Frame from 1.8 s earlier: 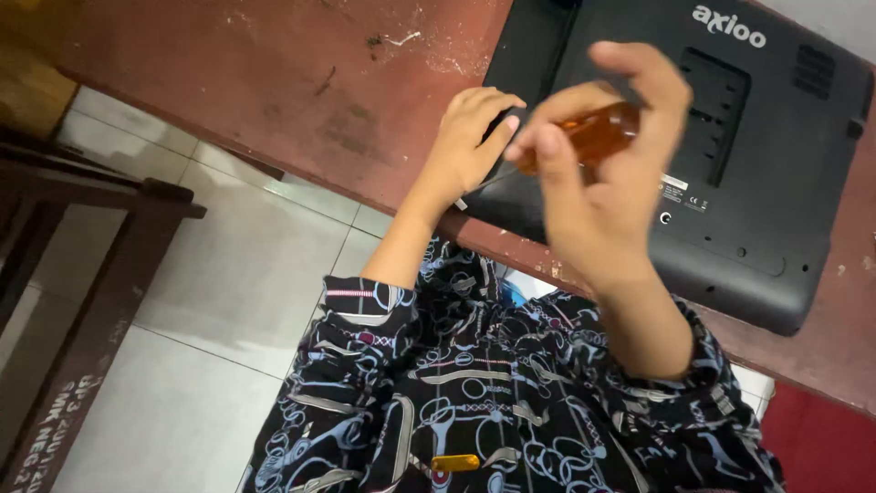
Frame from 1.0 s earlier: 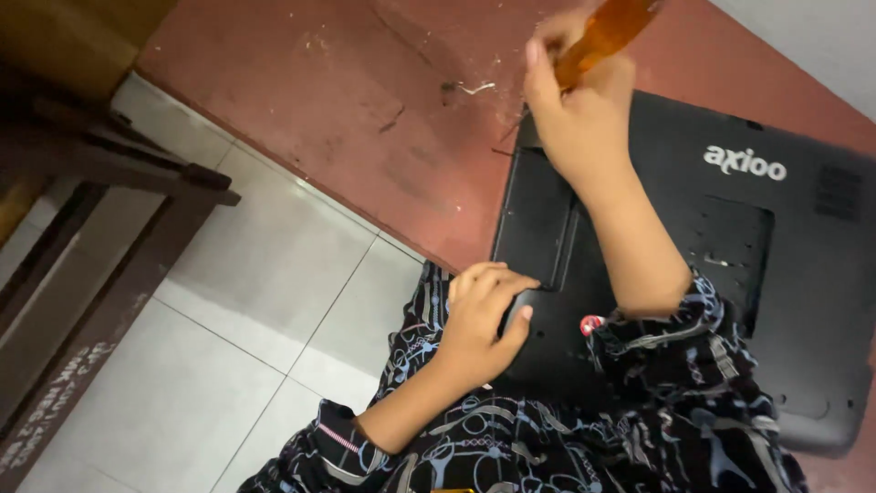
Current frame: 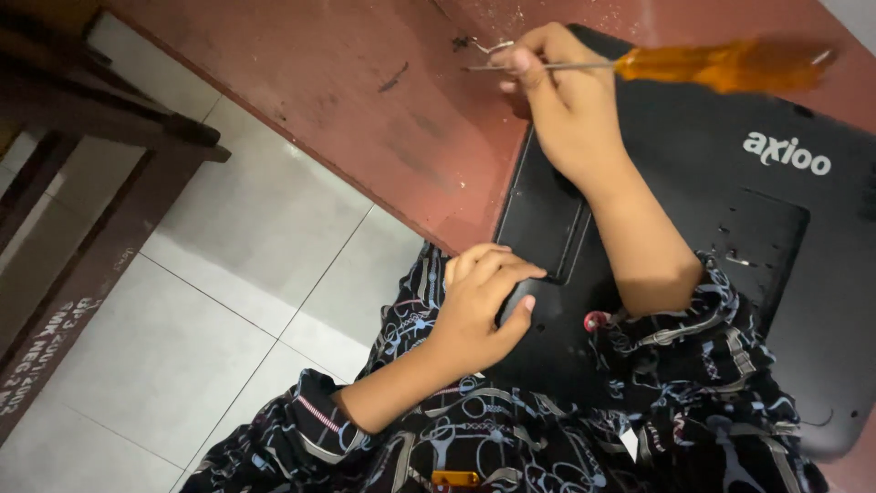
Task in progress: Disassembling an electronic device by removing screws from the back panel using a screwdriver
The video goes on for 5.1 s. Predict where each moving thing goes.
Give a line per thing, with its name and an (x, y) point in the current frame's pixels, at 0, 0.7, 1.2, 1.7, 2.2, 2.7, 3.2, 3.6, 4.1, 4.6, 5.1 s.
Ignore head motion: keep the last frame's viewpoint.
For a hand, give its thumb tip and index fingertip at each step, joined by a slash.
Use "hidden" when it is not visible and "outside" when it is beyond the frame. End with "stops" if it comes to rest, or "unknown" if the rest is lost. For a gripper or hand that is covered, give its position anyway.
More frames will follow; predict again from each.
orange-handled screwdriver: (630, 64) (744, 97) (731, 99) (714, 124) (695, 122) (667, 123) (628, 122) (634, 119) (625, 118) (628, 115) (630, 108)
small screw: (465, 68) (528, 189) (527, 184) (529, 189) (532, 199) hidden hidden hidden hidden hidden hidden
left hand: (529, 298)/(541, 275) (505, 198)/(517, 174) (519, 189)/(521, 184) (516, 189)/(528, 181) (485, 199)/(527, 176) (497, 196)/(528, 189) (522, 193)/(526, 190) (505, 201)/(525, 188) (493, 200)/(522, 183) (496, 199)/(526, 188) (524, 191)/(531, 190)
right hand: (522, 51)/(509, 65) (618, 123)/(585, 153) (610, 127)/(577, 155) (596, 149)/(561, 168) (590, 150)/(561, 171) (560, 159)/(552, 174) (546, 177)/(541, 187) (554, 177)/(541, 185) (559, 179)/(546, 186) (536, 176)/(544, 186) (548, 178)/(541, 176)

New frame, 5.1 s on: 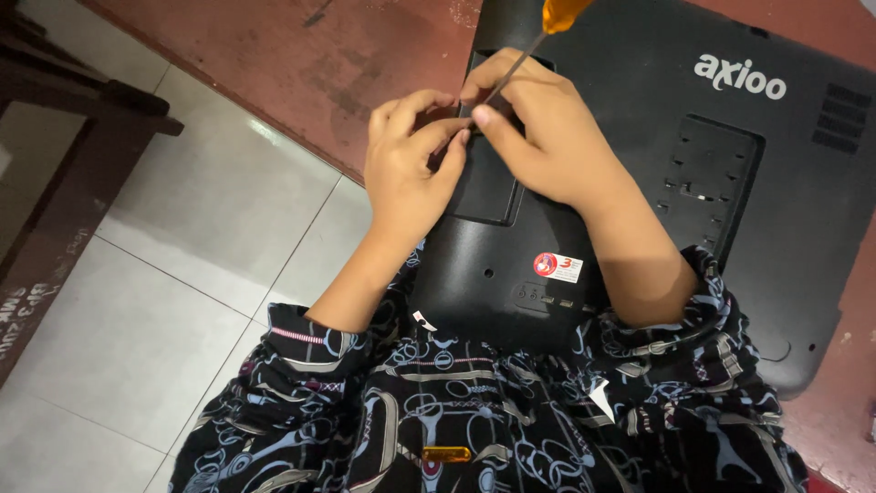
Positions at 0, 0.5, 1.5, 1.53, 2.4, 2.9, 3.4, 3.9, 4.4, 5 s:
orange-handled screwdriver: (556, 19) (551, 27) (540, 47) (541, 48) (580, 43) (566, 42) (555, 44) (555, 34) (544, 45) (539, 50)
left hand: (462, 129)/(470, 128) (459, 131)/(467, 124) (430, 139)/(459, 127) (430, 139)/(459, 128) (429, 134)/(448, 117) (431, 138)/(457, 127) (431, 140)/(462, 130) (430, 140)/(458, 134) (467, 133)/(465, 128) (464, 130)/(463, 128)
right hand: (479, 107)/(472, 107) (475, 103)/(475, 118) (506, 108)/(467, 115) (506, 109)/(469, 117) (509, 104)/(473, 69) (507, 105)/(489, 106) (497, 105)/(488, 111) (485, 101)/(497, 106) (469, 105)/(490, 107) (471, 106)/(477, 112)

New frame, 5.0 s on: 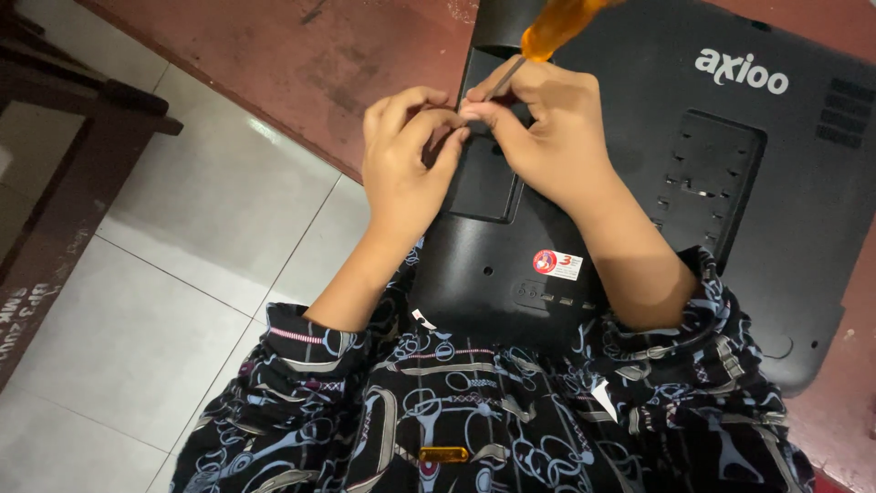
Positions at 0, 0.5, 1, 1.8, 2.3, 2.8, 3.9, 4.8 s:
orange-handled screwdriver: (537, 45) (519, 29) (510, 64) (527, 3) (535, 37) (560, 31) (592, 48) (581, 22)
small screw: hidden hidden hidden hidden hidden (484, 121) hidden (517, 110)
left hand: (461, 128)/(460, 126) (456, 127)/(466, 121) (460, 125)/(467, 123) (460, 123)/(466, 116) (453, 125)/(469, 120) (428, 126)/(445, 104) (458, 132)/(458, 127) (420, 110)/(435, 90)
right hand: (468, 104)/(474, 109) (478, 94)/(468, 106) (472, 107)/(478, 122) (456, 120)/(475, 47) outside outside outside outside

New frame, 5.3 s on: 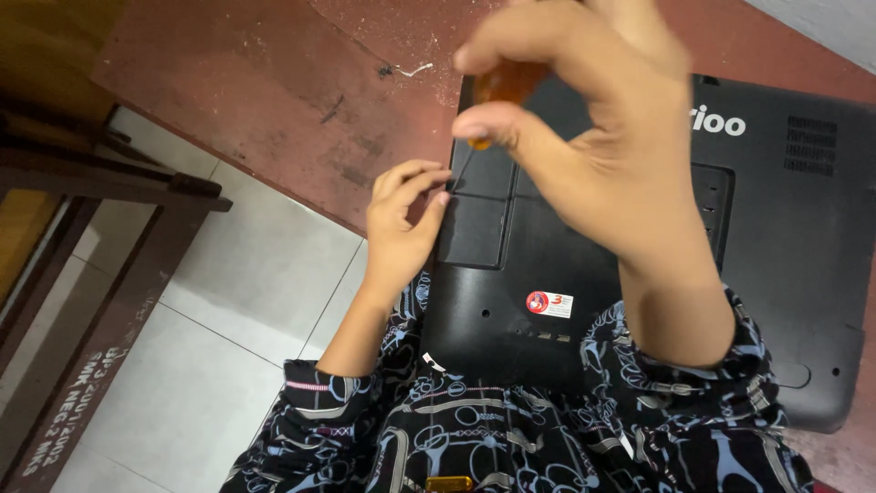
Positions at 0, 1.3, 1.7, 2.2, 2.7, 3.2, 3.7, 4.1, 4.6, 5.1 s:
orange-handled screwdriver: (482, 140) (447, 164) (467, 145) (468, 153) (455, 154) (488, 140) (487, 154) (470, 150) (527, 121) (462, 178)
small screw: hidden hidden hidden hidden hidden (447, 197) (440, 196) (436, 198) (433, 200) (408, 206)
left hand: (442, 193)/(450, 177) (448, 194)/(456, 183) (452, 190)/(456, 187) (440, 201)/(449, 174) (452, 187)/(452, 189) (409, 195)/(422, 168) (411, 196)/(423, 171) (440, 196)/(448, 174) (392, 190)/(400, 168) (392, 192)/(403, 173)
right hand: (447, 91)/(472, 76) (469, 162)/(391, 116) (492, 137)/(410, 62) (420, 194)/(468, 90) (436, 161)/(415, 42) (519, 99)/(469, 88) (522, 126)/(459, 116) (466, 134)/(540, 102) (555, 69)/(599, 69) (500, 203)/(489, 122)

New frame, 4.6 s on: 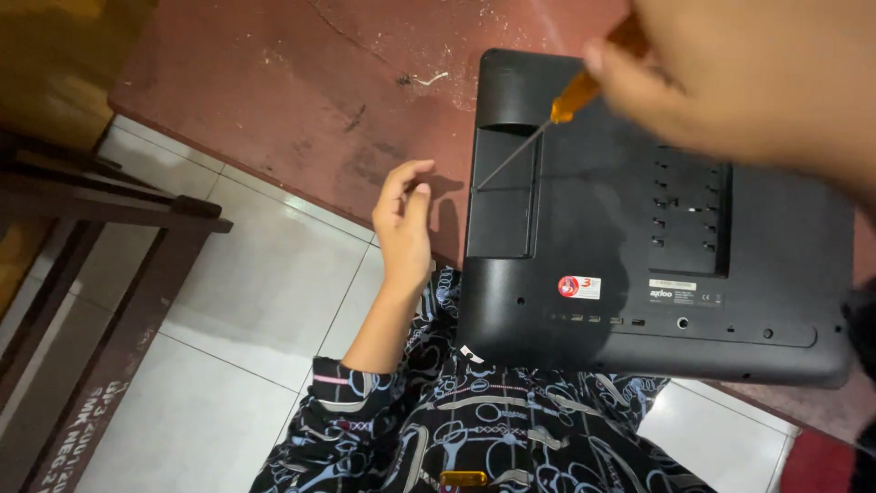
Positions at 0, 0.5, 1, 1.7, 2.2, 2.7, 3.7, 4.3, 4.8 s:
orange-handled screwdriver: (565, 108) (523, 158) (533, 109) (541, 140) (521, 148) (542, 108) (551, 97) (534, 123) (517, 129)
left hand: (421, 188)/(429, 166) (421, 189)/(432, 171) (423, 188)/(435, 170) (516, 198)/(516, 158) (527, 194)/(516, 115) (569, 156)/(552, 141) (615, 172)/(568, 147) (559, 166)/(537, 153) (558, 124)/(501, 148)
right hand: (597, 57)/(628, 58) (564, 176)/(545, 106) (538, 81)/(620, 62) (566, 129)/(590, 103) (516, 84)/(578, 91) (538, 122)/(633, 110) (535, 115)/(639, 103) (526, 127)/(616, 112) (623, 170)/(523, 104)

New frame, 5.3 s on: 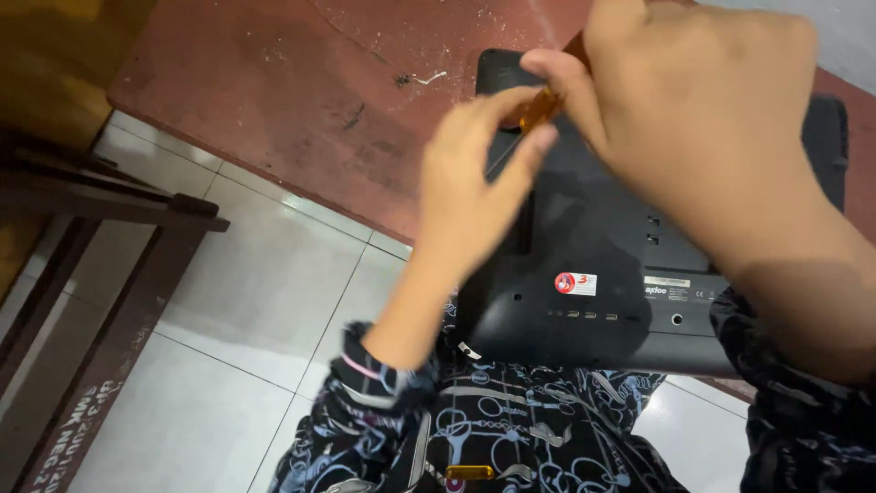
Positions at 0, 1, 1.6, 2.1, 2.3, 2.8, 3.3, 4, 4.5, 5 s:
orange-handled screwdriver: (535, 114) (541, 158) (698, 239) (776, 260) (837, 214) (862, 132) (597, 60) (619, 76) (617, 50) (729, 92)
black Axioo all-in-one computer: (657, 220) (657, 220) (663, 220) (631, 213) (638, 193) (642, 222) (681, 229) (675, 225) stops
small screw: hidden hidden hidden hidden hidden hidden hidden (400, 85) (385, 78) (480, 197)
left hand: (546, 134)/(541, 99) (456, 204)/(457, 204) (450, 343)/(511, 244) (467, 352)/(500, 255) (542, 377)/(546, 275) (603, 424)/(605, 341) (585, 314)/(585, 313) (402, 99)/(393, 90) (389, 79)/(382, 75) (469, 196)/(481, 202)
right hand: (541, 55)/(636, 58) (544, 181)/(538, 119) (762, 288)/(779, 275) (754, 298)/(784, 298) (824, 248)/(846, 239) outside (561, 48)/(590, 30) (524, 120)/(517, 137) (525, 122)/(519, 139) (561, 157)/(537, 179)

